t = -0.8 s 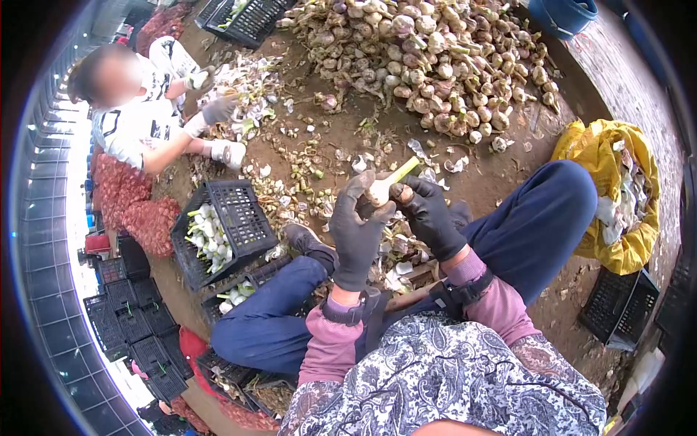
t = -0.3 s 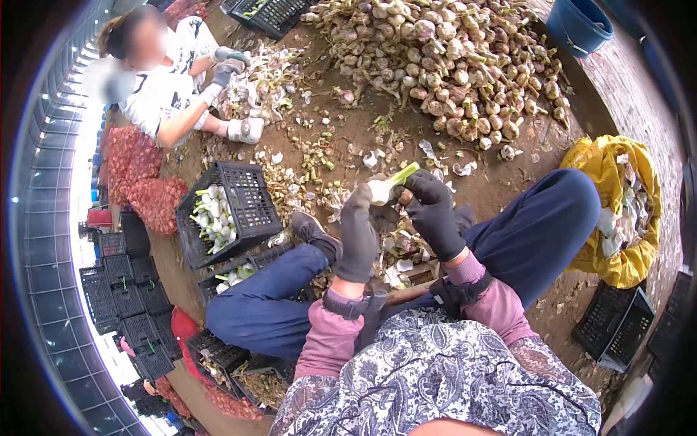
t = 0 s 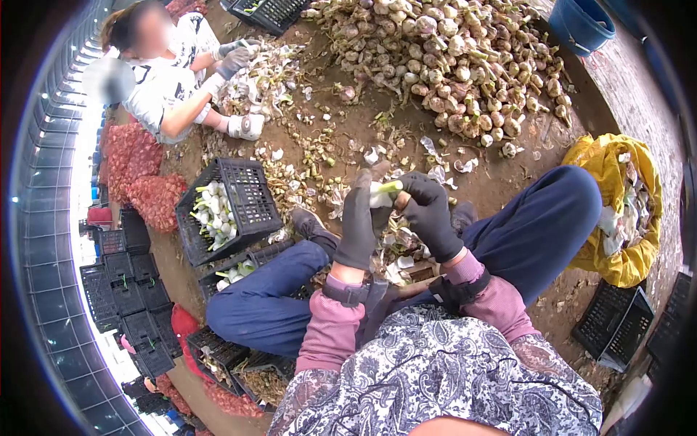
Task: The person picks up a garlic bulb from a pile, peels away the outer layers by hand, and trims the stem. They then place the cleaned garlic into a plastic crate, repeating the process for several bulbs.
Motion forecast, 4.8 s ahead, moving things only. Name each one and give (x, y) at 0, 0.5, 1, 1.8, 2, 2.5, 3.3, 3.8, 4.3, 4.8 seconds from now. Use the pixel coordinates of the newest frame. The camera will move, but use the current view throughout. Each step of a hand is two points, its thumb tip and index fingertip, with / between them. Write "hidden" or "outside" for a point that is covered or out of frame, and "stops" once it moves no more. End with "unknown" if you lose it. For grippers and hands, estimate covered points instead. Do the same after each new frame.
garlic bulb with green stem: (380, 196) (375, 195) (390, 189) (355, 184) (227, 184) hidden hidden hidden hidden hidden
garlic bulb with green stem: hidden hidden hidden hidden hidden (410, 74) (411, 154) (391, 180) (382, 201) (371, 202)
left hand: (362, 180)/(386, 175) (361, 182)/(373, 164) (380, 187)/(375, 183) (338, 186)/(347, 180) (235, 187)/(245, 172) (411, 84)/(403, 70) (420, 160)/(405, 144) (400, 194)/(377, 170) (370, 186)/(392, 183) (354, 192)/(366, 177)
right hand: (397, 195)/(392, 188) (386, 215)/(381, 185) (392, 201)/(388, 176) (410, 194)/(395, 181) (408, 192)/(392, 181) (409, 170)/(399, 157) (425, 156)/(423, 152) (406, 179)/(402, 178) (386, 206)/(387, 189) (379, 225)/(373, 182)

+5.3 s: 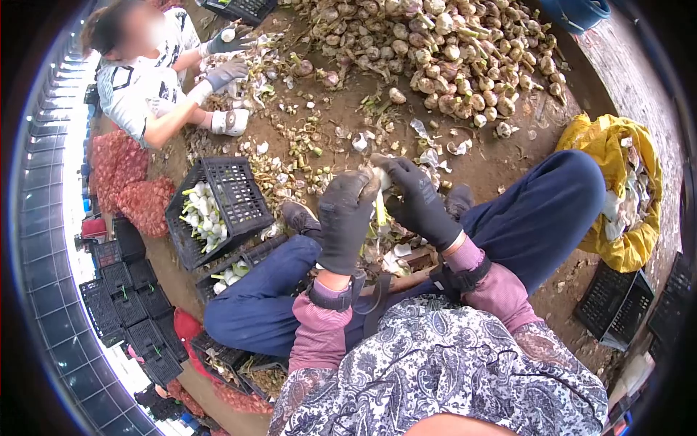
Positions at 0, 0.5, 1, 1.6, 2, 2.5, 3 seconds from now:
garlic bulb with green stem: (378, 180) (378, 182) (379, 182) (381, 182) (394, 153) (359, 179) hidden
left hand: (374, 186)/(368, 177) (374, 189)/(368, 179) (373, 186)/(370, 177) (371, 182)/(369, 180) (383, 196)/(382, 184) (340, 179)/(357, 166) (298, 135)/(306, 126)
right hand: (390, 194)/(376, 160) (393, 196)/(378, 160) (390, 198)/(377, 158) (390, 198)/(380, 160) (400, 170)/(392, 141) (396, 175)/(392, 163) (395, 174)/(382, 161)

